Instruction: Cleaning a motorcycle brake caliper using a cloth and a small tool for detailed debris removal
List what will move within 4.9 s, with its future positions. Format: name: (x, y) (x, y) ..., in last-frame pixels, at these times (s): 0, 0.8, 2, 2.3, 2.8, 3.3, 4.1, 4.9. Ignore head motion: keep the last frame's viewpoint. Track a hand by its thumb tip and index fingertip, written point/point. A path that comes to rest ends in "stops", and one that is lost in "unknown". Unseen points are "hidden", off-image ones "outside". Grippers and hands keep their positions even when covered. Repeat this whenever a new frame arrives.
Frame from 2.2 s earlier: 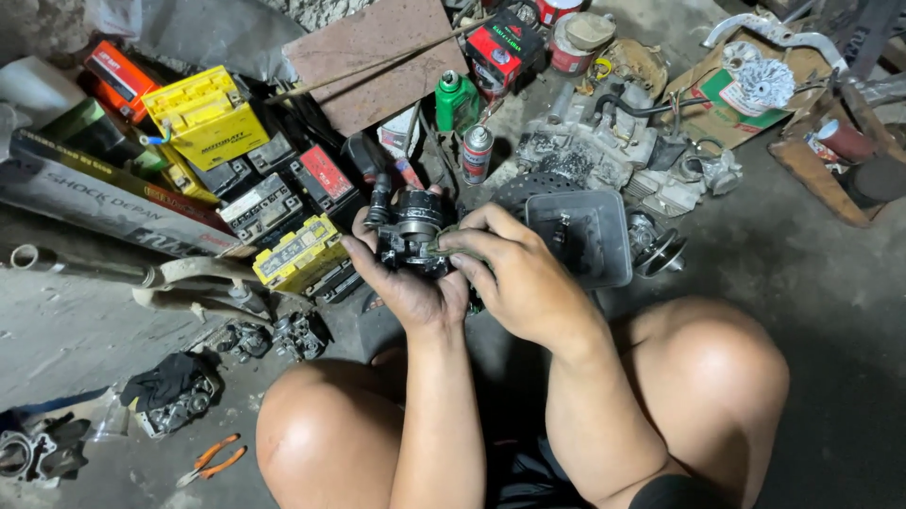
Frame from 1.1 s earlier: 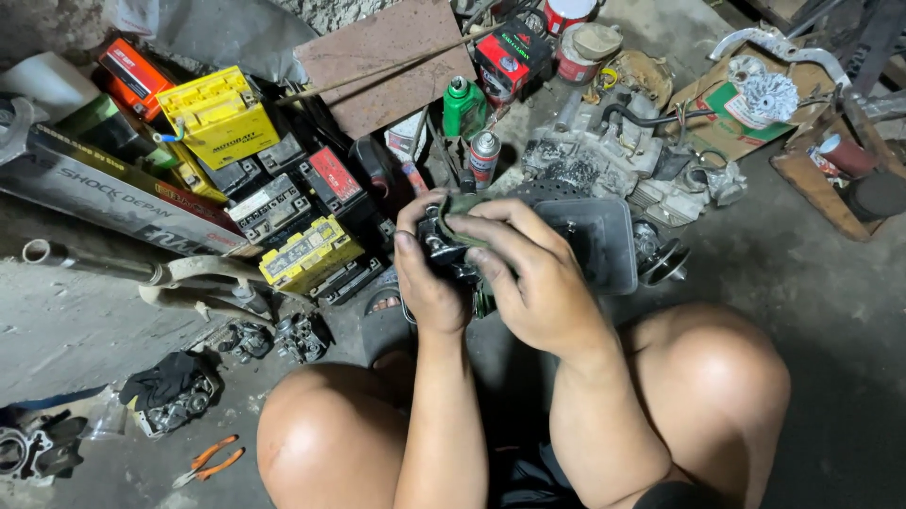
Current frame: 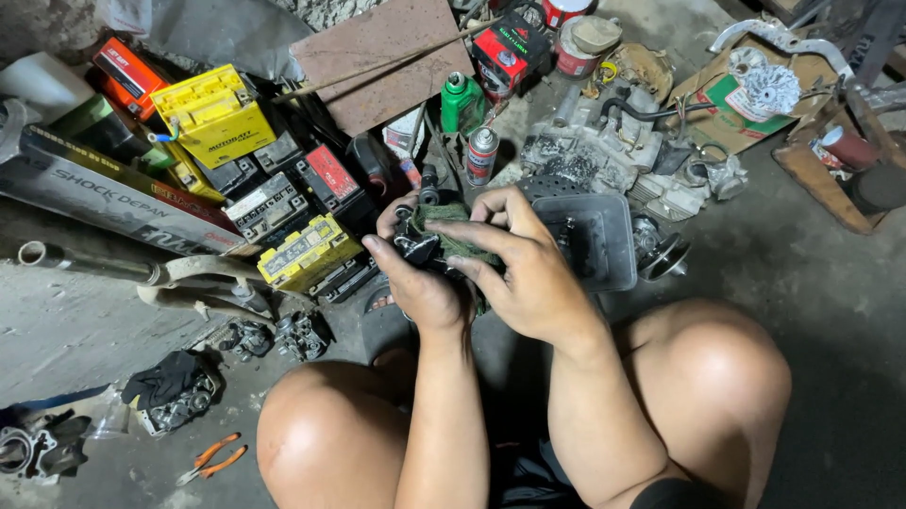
black brake caliper: (422, 233) (441, 232) (412, 233) (418, 233) (441, 230) (477, 231) (460, 227) (458, 220)
green cloth: (453, 233) (487, 232) (466, 253) (470, 259) (485, 238) (514, 224) (551, 202) (497, 212)
left hand: (369, 236)/(414, 203) (382, 231)/(426, 197) (335, 249)/(381, 208) (335, 236)/(374, 219) (406, 225)/(418, 180) (421, 233)/(447, 171) (413, 210)/(433, 180) (469, 217)/(450, 186)
right hand: (452, 259)/(435, 228) (480, 247)/(477, 228) (467, 270)/(452, 262) (457, 274)/(445, 255) (483, 228)/(474, 203) (491, 246)/(497, 206) (556, 191)/(563, 175) (508, 214)/(486, 173)

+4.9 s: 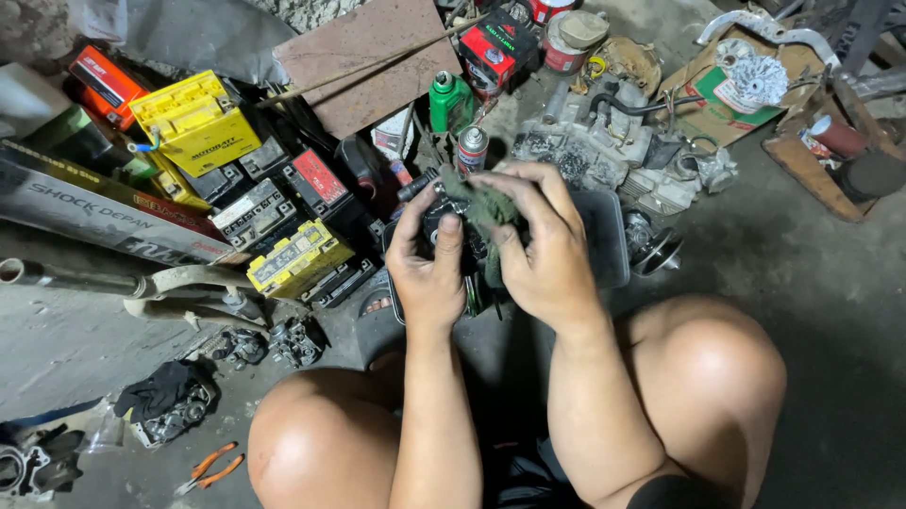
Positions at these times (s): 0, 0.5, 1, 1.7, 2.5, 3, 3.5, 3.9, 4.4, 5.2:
black brake caliper: (447, 223) (456, 225) (472, 208) (435, 229) (410, 240) (420, 242) (424, 247) (410, 248) (434, 247) (454, 263)
green cloth: (486, 215) (494, 214) (516, 208) (550, 207) (543, 193) (524, 200) (504, 207) (486, 213) stops
left hand: (457, 220)/(438, 189) (416, 220)/(441, 188) (444, 202)/(463, 168) (361, 219)/(401, 185) (343, 236)/(387, 195) (342, 226)/(393, 199) (337, 237)/(414, 195) (328, 242)/(386, 200) (348, 232)/(414, 205) (385, 228)/(439, 223)
right hand: (496, 216)/(473, 176) (477, 215)/(500, 178) (493, 206)/(503, 187) (559, 190)/(577, 160) (550, 184)/(571, 153) (497, 261)/(489, 227) (496, 193)/(488, 237) (455, 219)/(441, 177) (468, 216)/(441, 189) (480, 204)/(473, 199)

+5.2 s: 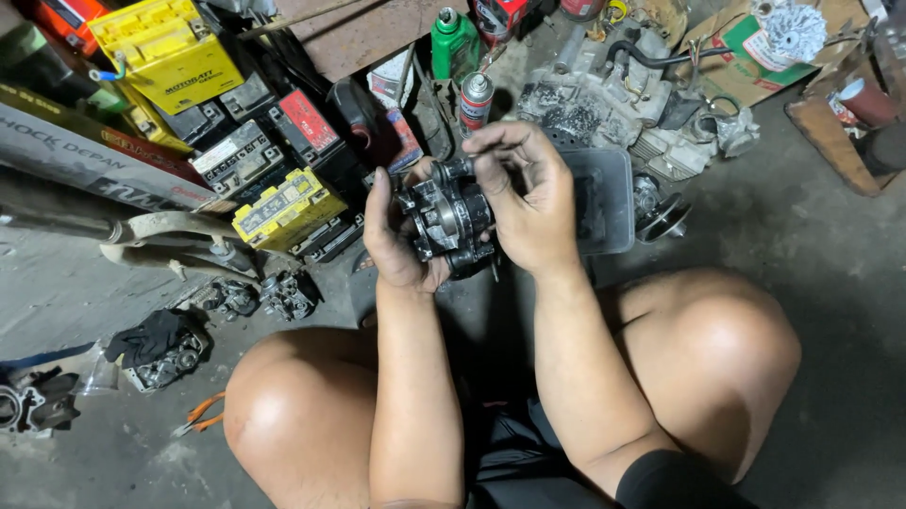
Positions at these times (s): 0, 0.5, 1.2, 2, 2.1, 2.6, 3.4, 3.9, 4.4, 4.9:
black brake caliper: (449, 215) (414, 201) (415, 184) (413, 196) (408, 192) (424, 196) (398, 191) (412, 193) (423, 193) (448, 165)
green cloth: (488, 159) (488, 159) (488, 159) (488, 159) (488, 159) (488, 159) (488, 159) (503, 191) (477, 158) (507, 121)
left hand: (371, 171)/(434, 169) (314, 187)/(391, 161) (459, 216)/(388, 119) (334, 235)/(414, 164) (328, 234)/(353, 119) (312, 220)/(380, 111) (342, 180)/(362, 127) (331, 179)/(376, 124) (347, 175)/(382, 125) (395, 179)/(375, 115)
right hand: (482, 148)/(474, 142) (488, 136)/(465, 130) (435, 193)/(433, 153) (426, 202)/(415, 138) (426, 199)/(420, 134) (441, 167)/(470, 186) (483, 166)/(482, 182) (502, 198)/(504, 187) (474, 184)/(467, 160) (471, 182)/(493, 115)

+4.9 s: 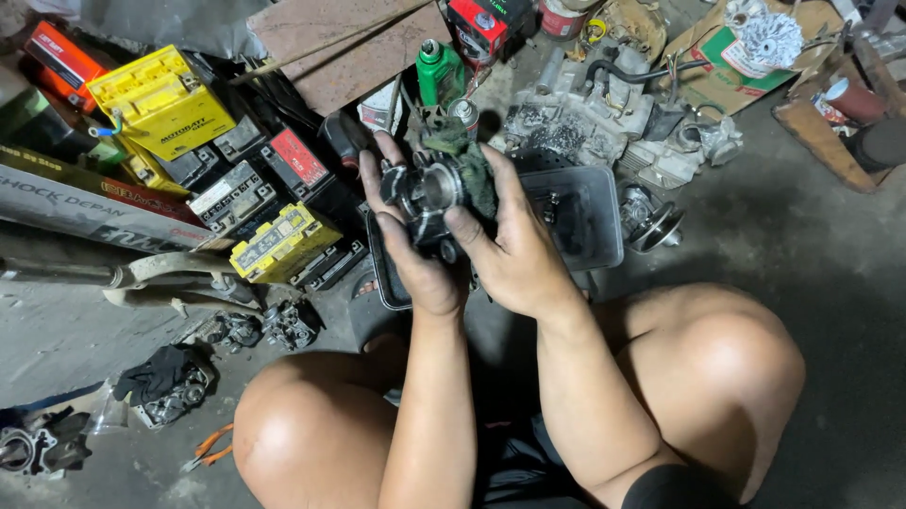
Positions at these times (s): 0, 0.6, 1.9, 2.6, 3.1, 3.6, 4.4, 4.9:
black brake caliper: (429, 198) (515, 164) (493, 166) (480, 184) (488, 163) (411, 202) (406, 221) (395, 197)
green cloth: (464, 163) (466, 195) (465, 206) (450, 214) (440, 183) (449, 172) (492, 203) (510, 191)
left hand: (380, 213)/(360, 155) (409, 191)/(426, 178) (467, 188)/(444, 197) (412, 183)/(417, 200) (414, 195)/(398, 159) (438, 208)/(378, 178) (342, 207)/(401, 157) (341, 195)/(386, 157)
right hand: (450, 212)/(468, 149) (539, 173)/(536, 143) (512, 164)/(511, 134) (496, 181)/(489, 145) (503, 173)/(518, 136) (436, 213)/(463, 174) (484, 195)/(481, 171) (503, 193)/(514, 166)

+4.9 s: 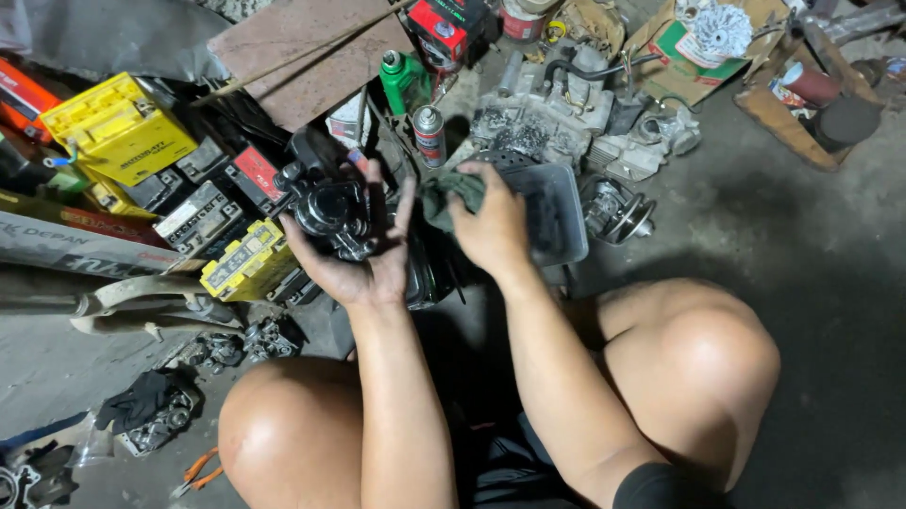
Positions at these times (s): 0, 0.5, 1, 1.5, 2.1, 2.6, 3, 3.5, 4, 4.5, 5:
black brake caliper: (333, 209) (381, 195) (488, 198) (510, 205) (501, 208) (502, 204) (501, 202) (501, 200) (507, 196) (516, 198) (526, 206)
green cloth: (450, 195) (451, 228) (455, 227) stops
dark metal caliper bracket: hidden hidden hidden hidden hidden hidden hidden hidden (545, 173) (495, 117) (482, 130)
left hand: (274, 211)/(321, 170) (332, 188)/(358, 185) (503, 183)/(465, 171) (533, 209)/(491, 184) (520, 213)/(481, 192) (521, 204)/(480, 189) (522, 199)/(480, 187) (522, 199)/(479, 185) (526, 201)/(488, 179) (533, 207)/(495, 182) (543, 218)/(511, 187)
right hand: (449, 196)/(459, 169) (445, 235)/(458, 201) (528, 189)/(526, 182) (546, 207)/(545, 206) (558, 208)/(561, 197) (550, 218)/(550, 212) (550, 221)/(545, 223) (547, 210)/(541, 211) (546, 191)/(556, 179) (515, 145)/(514, 122) (505, 162)/(497, 146)

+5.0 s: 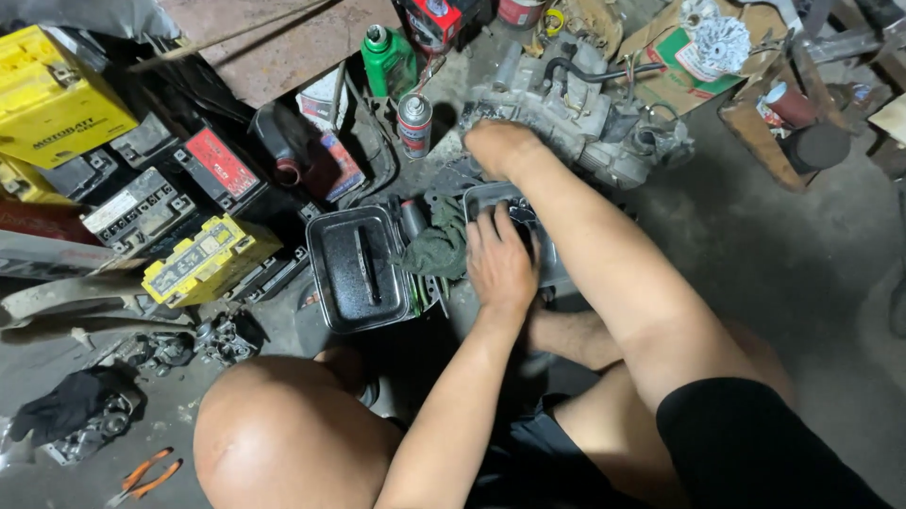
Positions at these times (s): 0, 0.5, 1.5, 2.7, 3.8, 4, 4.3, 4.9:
black brake caliper: (517, 226) (513, 225) (541, 219) (516, 260) stops
clear plastic tub: (518, 236) (518, 236) (529, 228) (522, 258) stops
dark metal caliper bracket: (470, 133) (474, 138) (530, 144) hidden hidden hidden hidden hidden
left hand: (533, 239)/(501, 204) (505, 226)/(493, 200) (548, 236)/(511, 199) (438, 212)/(418, 204) (371, 281)/(366, 250) (353, 288)/(348, 246) (357, 285)/(343, 249) (370, 275)/(347, 251)
right hand: (494, 172)/(486, 153) (485, 176)/(485, 154) (579, 189)/(576, 181) (495, 177)/(493, 143) (391, 279)/(389, 261) (399, 275)/(400, 258) (403, 255)/(402, 249) (400, 264)/(397, 254)

